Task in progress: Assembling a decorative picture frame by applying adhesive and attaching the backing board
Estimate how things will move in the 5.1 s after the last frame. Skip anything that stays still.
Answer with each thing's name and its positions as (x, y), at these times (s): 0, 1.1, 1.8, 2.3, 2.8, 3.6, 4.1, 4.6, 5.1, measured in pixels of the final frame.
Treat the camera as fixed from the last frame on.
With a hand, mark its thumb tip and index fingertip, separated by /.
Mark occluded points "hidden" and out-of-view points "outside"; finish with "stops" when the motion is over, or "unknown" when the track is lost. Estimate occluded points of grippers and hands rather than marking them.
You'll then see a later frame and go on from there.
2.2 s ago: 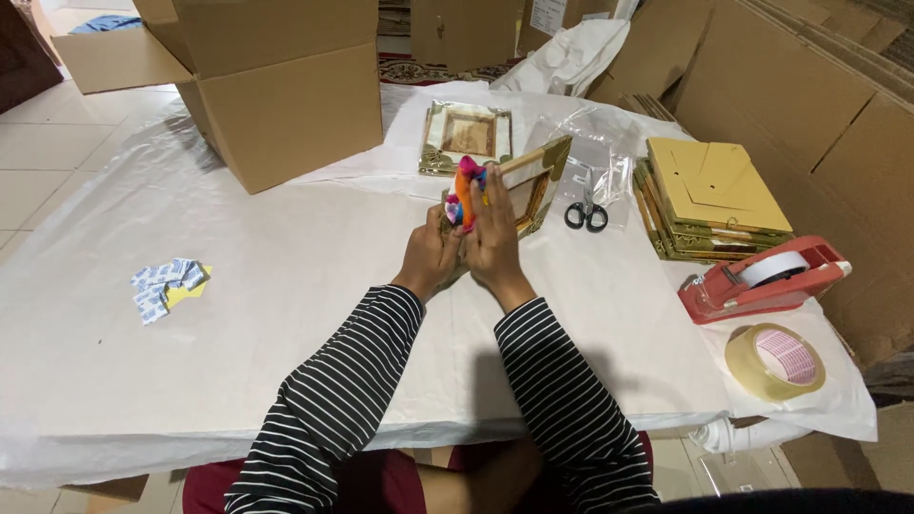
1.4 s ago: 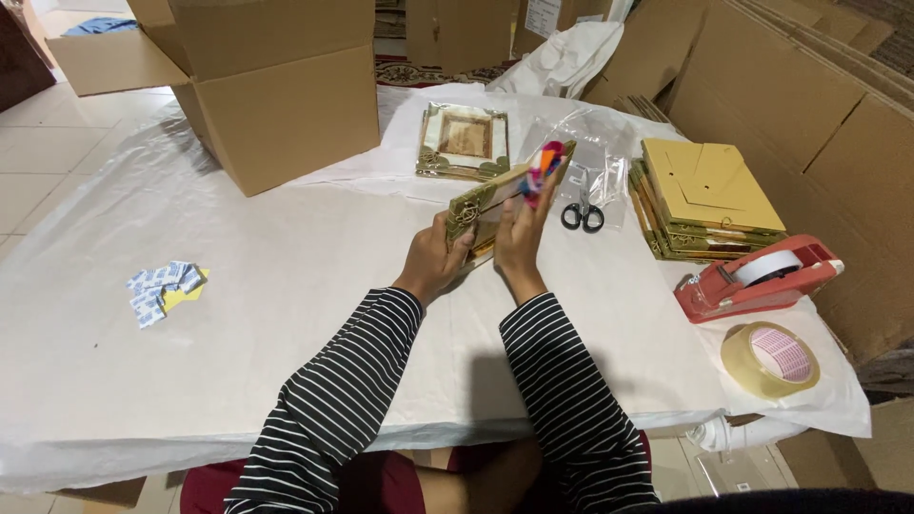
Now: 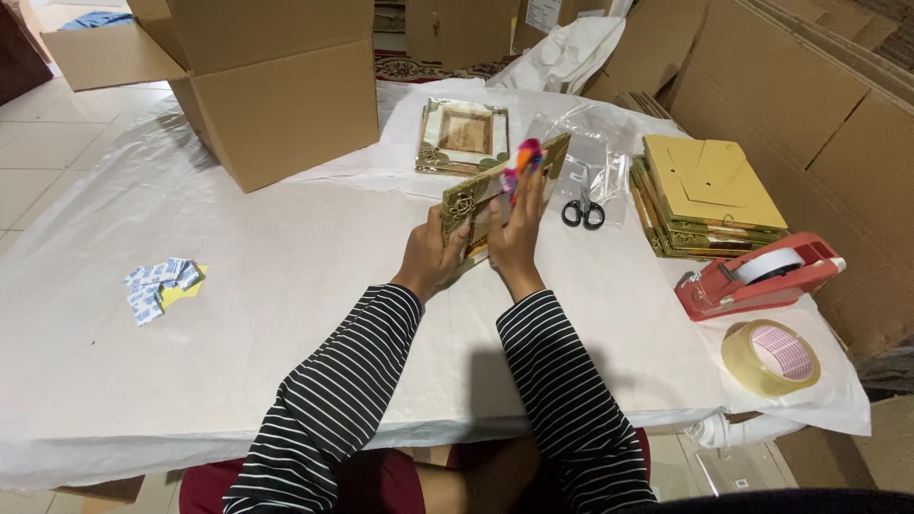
small multicolored cloth: (523, 167) (550, 168) (539, 167) (542, 170) (564, 184) (557, 203) (566, 193) (550, 186) (538, 181)
left hand: (466, 228)/(454, 212) (471, 231)/(459, 212) (470, 229)/(459, 211) (469, 227)/(456, 211) (470, 228)/(457, 213) (459, 221)/(448, 209) (459, 222)/(449, 208) (453, 212)/(443, 201) (453, 212)/(445, 203)
right hand: (495, 198)/(531, 158) (522, 193)/(556, 166) (513, 194)/(539, 164) (510, 192)/(541, 173) (532, 186)/(526, 198) (530, 190)/(518, 208) (550, 191)/(532, 191) (519, 189)/(519, 196) (499, 189)/(532, 173)

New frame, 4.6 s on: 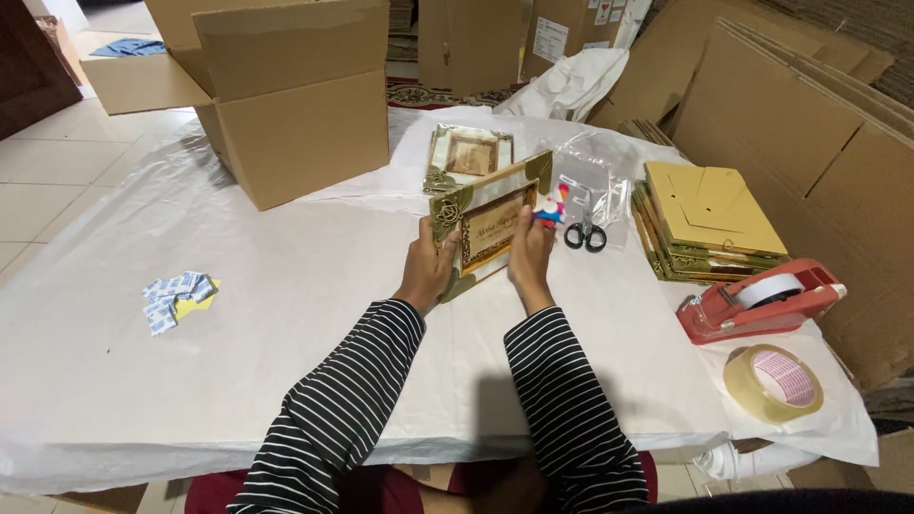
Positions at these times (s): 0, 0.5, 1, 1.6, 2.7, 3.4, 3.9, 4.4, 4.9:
green and gold picture frame: (491, 226) (490, 224) (491, 225) (487, 223) (489, 225) (469, 217) stops
small multicolored cloth: (551, 207) (538, 202) (541, 208) (538, 224) (541, 235) (510, 235) (502, 246) (477, 263) (447, 256)
left hand: (456, 230)/(447, 219) (456, 230)/(449, 221) (459, 232)/(450, 222) (457, 227)/(447, 217) (456, 229)/(448, 219) (432, 213)/(428, 213) stops
right hand: (520, 210)/(521, 216) (501, 209)/(534, 194) (514, 207)/(550, 202) (493, 218)/(535, 228) (503, 219)/(537, 240) (468, 239)/(507, 244) (448, 253)/(492, 259) (429, 291)/(468, 282) (418, 309)/(445, 261)

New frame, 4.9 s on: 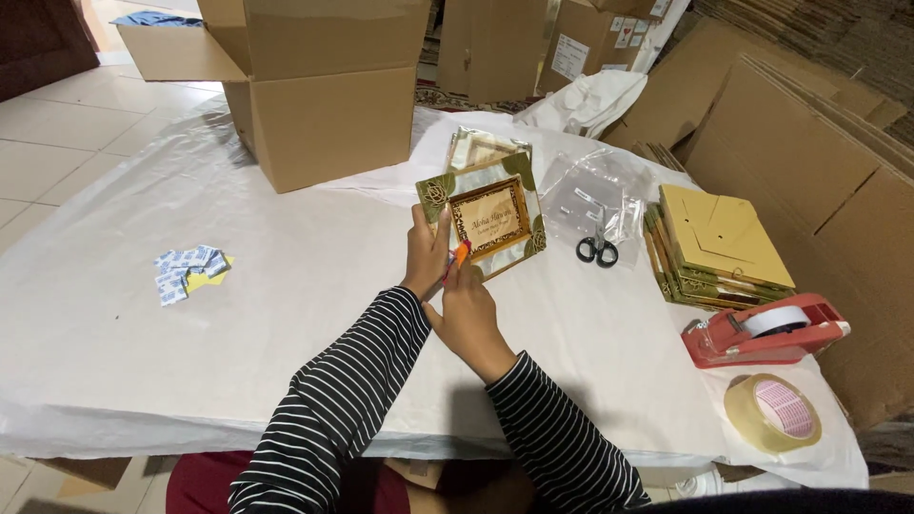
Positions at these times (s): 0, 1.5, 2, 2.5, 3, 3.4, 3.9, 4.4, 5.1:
small multicolored cloth: (460, 256) (433, 221) (455, 223) (451, 234) (456, 253) (459, 253) (462, 246) (473, 251) (477, 247)
right hand: (427, 306)/(458, 261) (424, 291)/(430, 236) (421, 276)/(454, 217) (427, 278)/(447, 235) (433, 275)/(451, 248) (437, 275)/(455, 245) (439, 283)/(460, 245) (447, 277)/(469, 247) (455, 272)/(473, 241)

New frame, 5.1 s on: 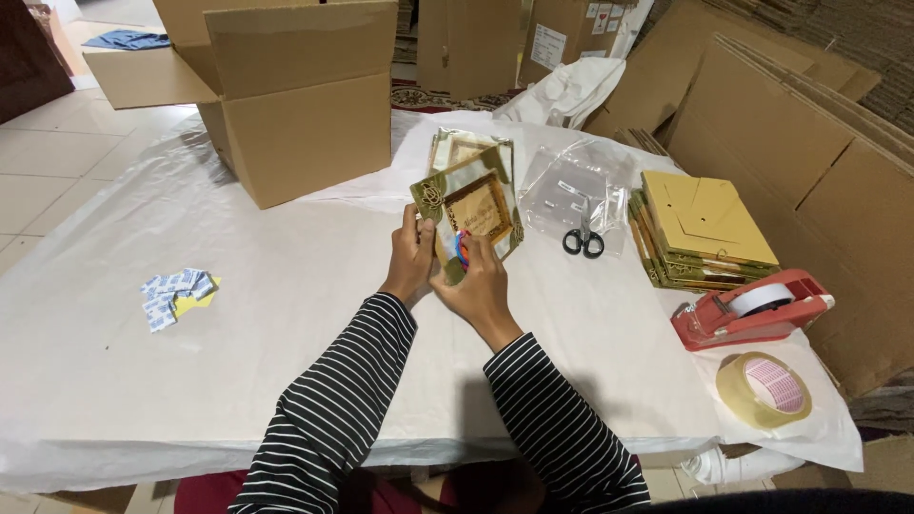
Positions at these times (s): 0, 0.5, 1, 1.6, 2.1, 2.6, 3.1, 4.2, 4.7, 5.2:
green and gold picture frame: (470, 214) (457, 222) (458, 227) (481, 236) (465, 230) (462, 226) (470, 234) (476, 236) (522, 241) (511, 243)
small multicolored cloth: (463, 248) (466, 250) (497, 230) (456, 227) (469, 228) (492, 223) (481, 235) (554, 201) (490, 209) (560, 207)
left hand: (430, 219)/(437, 208) (411, 228)/(414, 211) (429, 233)/(434, 221) (435, 235)/(449, 228) (419, 240)/(436, 221) (419, 239)/(436, 220) (445, 243)/(461, 210) (433, 205)/(421, 211) (465, 229)/(457, 231) (461, 227)/(456, 228)
right hand: (443, 275)/(458, 243) (455, 272)/(460, 247) (483, 239)/(495, 236) (450, 257)/(450, 219) (445, 258)/(463, 214) (476, 242)/(490, 214) (480, 247)/(480, 238) (524, 221)/(554, 195) (455, 252)/(479, 210) (532, 220)/(558, 197)

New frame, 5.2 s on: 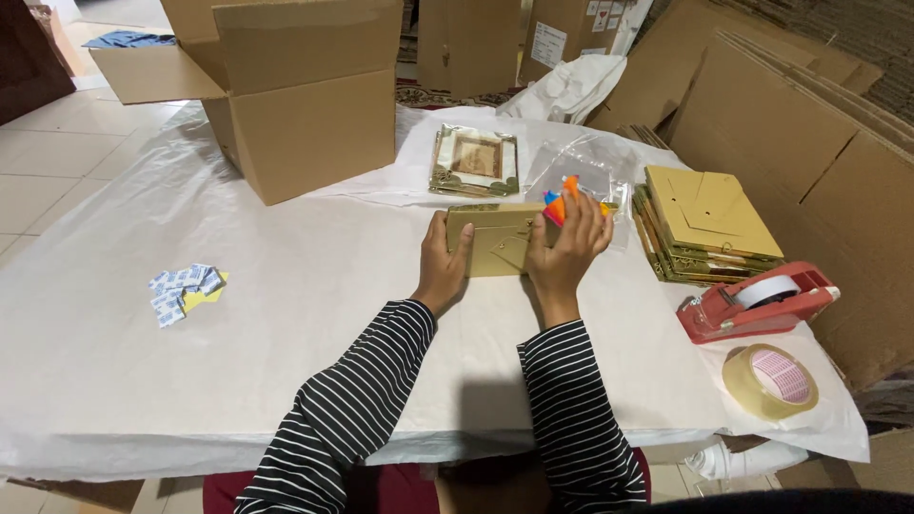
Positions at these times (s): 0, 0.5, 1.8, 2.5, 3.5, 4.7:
green and gold picture frame: (517, 240) (532, 239) (525, 237) (535, 230) (535, 232) (530, 241)
small multicolored cloth: (566, 203) (473, 209) (564, 194) (487, 222) (492, 224) (529, 209)
left hand: (467, 224)/(462, 225) (469, 231)/(463, 217) (487, 243)/(467, 226) (483, 254)/(470, 226) (486, 255)/(470, 232) (493, 253)/(475, 232)
right hand: (538, 216)/(564, 193) (445, 250)/(468, 205) (543, 214)/(566, 187) (466, 263)/(486, 213) (474, 260)/(489, 215) (509, 242)/(523, 199)

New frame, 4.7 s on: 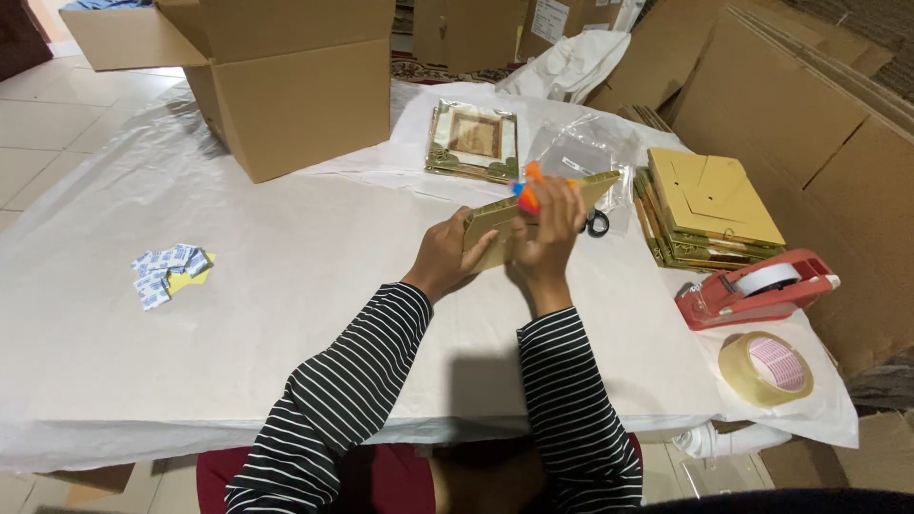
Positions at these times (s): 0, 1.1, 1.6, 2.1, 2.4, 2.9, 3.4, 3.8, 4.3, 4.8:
green and gold picture frame: (531, 223) (531, 223) (534, 224) (537, 224) (535, 228) (544, 222) (543, 226) (538, 229) (561, 231) (563, 242)
small multicolored cloth: (531, 190) (559, 181) (529, 193) (527, 194) (590, 182) (480, 213) (537, 207) (604, 219) (604, 202) (649, 219)
left hand: (493, 235)/(474, 213) (490, 238)/(471, 213) (494, 237)/(475, 214) (493, 237)/(474, 214) (494, 236)/(475, 214) (494, 248)/(479, 229) (501, 249)/(483, 223) (493, 243)/(467, 209) (515, 256)/(499, 241) (518, 254)/(499, 247)
right hand: (510, 224)/(526, 179) (535, 213)/(558, 172) (506, 231)/(525, 186) (504, 234)/(525, 182) (573, 202)/(596, 173) (460, 255)/(478, 202) (506, 232)/(541, 202) (578, 223)/(600, 206) (632, 214)/(634, 191) (646, 239)/(654, 215)

